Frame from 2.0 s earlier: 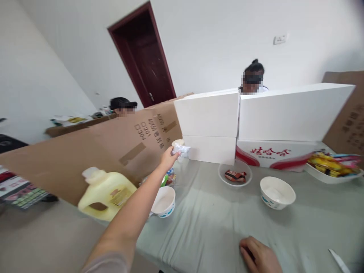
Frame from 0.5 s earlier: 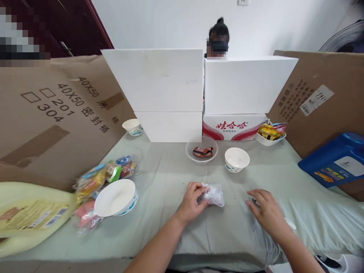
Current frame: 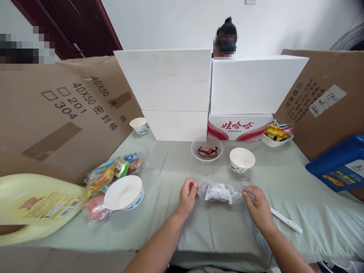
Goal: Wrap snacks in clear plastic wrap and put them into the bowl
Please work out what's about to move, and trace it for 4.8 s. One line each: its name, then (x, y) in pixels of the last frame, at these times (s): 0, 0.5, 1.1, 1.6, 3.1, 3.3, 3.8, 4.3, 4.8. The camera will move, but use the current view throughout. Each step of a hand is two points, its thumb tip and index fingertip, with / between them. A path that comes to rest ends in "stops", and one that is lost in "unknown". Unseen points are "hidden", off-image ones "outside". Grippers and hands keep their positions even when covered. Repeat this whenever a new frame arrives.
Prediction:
white and magenta snack packet: (218, 193) (216, 194) (211, 193) (217, 215) (209, 144) (211, 152) (213, 154) (212, 157) (212, 157)
clear plastic wrap sheet: (220, 192) (225, 195) (221, 189) (212, 204) (210, 208) (210, 208) (214, 215) (212, 216) (214, 213)
left hand: (196, 184)/(197, 186) (198, 191)/(202, 179) (196, 182)/(197, 185) (188, 179)/(189, 181) (209, 153)/(208, 141) (211, 154)/(210, 152) (213, 167)/(215, 163) (208, 217)/(211, 191) (188, 266)/(198, 234)
right hand: (244, 193)/(243, 192) (227, 220)/(222, 219) (217, 194)/(213, 185) (221, 227)/(219, 217) (233, 211)/(225, 199) (233, 210)/(225, 199) (234, 210)/(227, 200) (223, 220)/(222, 188) (251, 256)/(239, 226)

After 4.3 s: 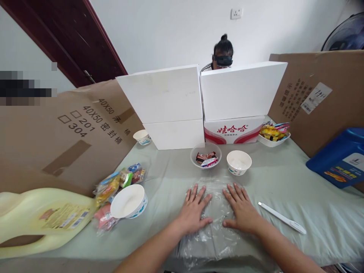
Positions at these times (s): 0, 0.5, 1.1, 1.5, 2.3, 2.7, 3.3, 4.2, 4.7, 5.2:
clear plastic wrap sheet: (213, 220) (214, 217) (216, 210) (216, 209) (211, 207) (205, 207) (214, 208) (214, 205) (211, 206) (220, 209)
left hand: (209, 221)/(211, 195) (189, 271)/(198, 238) (190, 201)/(191, 195) (189, 195)/(189, 187) (218, 228)/(220, 202) (184, 214)/(185, 198) (182, 225)/(188, 226) (188, 197)/(189, 194) (219, 222)/(215, 199) (201, 212)/(200, 195)
right hand: (224, 223)/(222, 192) (252, 259)/(239, 228) (246, 212)/(245, 201) (245, 206)/(246, 195) (228, 209)/(227, 194) (221, 216)/(220, 197) (243, 245)/(237, 230) (240, 198)/(240, 201) (225, 208)/(223, 196) (241, 234)/(241, 206)

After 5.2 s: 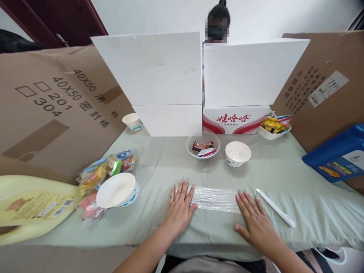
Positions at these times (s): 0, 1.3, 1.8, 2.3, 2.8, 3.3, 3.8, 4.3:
left hand: (196, 202)/(195, 186) (211, 217)/(207, 196) (213, 198)/(215, 193) (217, 207)/(220, 191) (213, 202)/(222, 194) (208, 195)/(215, 189) (215, 205)/(210, 203) (210, 196)/(208, 198)
right hand: (235, 223)/(237, 197) (215, 186)/(214, 185) (223, 190)/(222, 185) (228, 231)/(221, 226) (222, 214)/(217, 215) (217, 190)/(216, 191) (221, 186)/(221, 186) (217, 203)/(209, 200)

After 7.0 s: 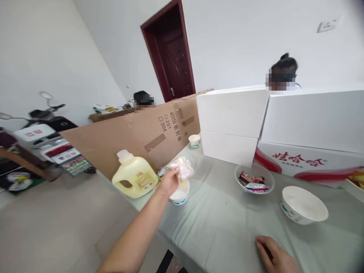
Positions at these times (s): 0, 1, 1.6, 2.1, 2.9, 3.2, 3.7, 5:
yellow snack packet: (182, 169) (270, 242) (270, 244) (262, 246) (260, 254) (261, 251) (259, 235) hidden
clear plastic wrap sheet: (183, 168) (270, 241) (269, 243) (257, 242) (253, 258) outside outside (241, 253)
left hand: (180, 168)/(182, 167) (258, 242)/(267, 245) (263, 248)/(268, 234) (233, 221)/(232, 223) outside outside (250, 240)/(261, 234) (246, 183)/(251, 186)
right hand: (257, 245)/(255, 242) (293, 253)/(280, 240) outside/(317, 267) (297, 263)/(293, 260) outside outside (275, 261)/(272, 244) (270, 260)/(268, 239)

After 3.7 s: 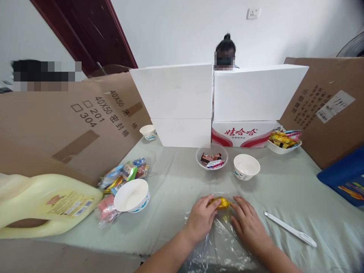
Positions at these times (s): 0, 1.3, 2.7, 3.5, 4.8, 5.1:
yellow snack packet: (220, 203) hidden (201, 162) stops
clear plastic wrap sheet: (219, 239) (209, 223) (209, 223) (215, 224) (220, 211) (221, 210)
left hand: (214, 210)/(221, 202) (206, 164)/(210, 164) (197, 194)/(197, 181) (173, 255)/(183, 255) (194, 200)/(199, 198) (216, 222)/(218, 200)
right hand: (232, 216)/(230, 205) (229, 217)/(227, 202) (218, 206)/(220, 186) (256, 272)/(241, 256) (246, 205)/(246, 197) (250, 202)/(249, 198)

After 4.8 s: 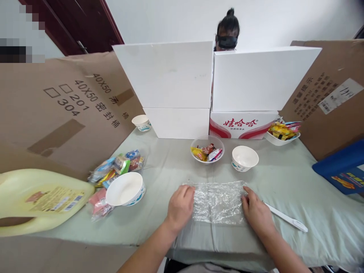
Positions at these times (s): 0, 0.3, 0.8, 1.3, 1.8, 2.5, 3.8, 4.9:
clear plastic wrap sheet: (218, 202) (219, 201) (212, 203) (217, 203) (216, 199) (216, 196) (225, 219) (221, 210)
left hand: (192, 193)/(197, 190) (214, 213)/(216, 191) (196, 206)/(192, 185) (184, 218)/(190, 218) (183, 196)/(186, 195) (189, 190)/(191, 186) (221, 243)/(235, 238) (217, 203)/(218, 202)
right hand: (244, 196)/(243, 188) (248, 193)/(246, 189) (229, 205)/(236, 186) (252, 230)/(247, 223) (250, 205)/(247, 202) (241, 195)/(242, 189) (259, 268)/(250, 271) (220, 188)/(218, 188)

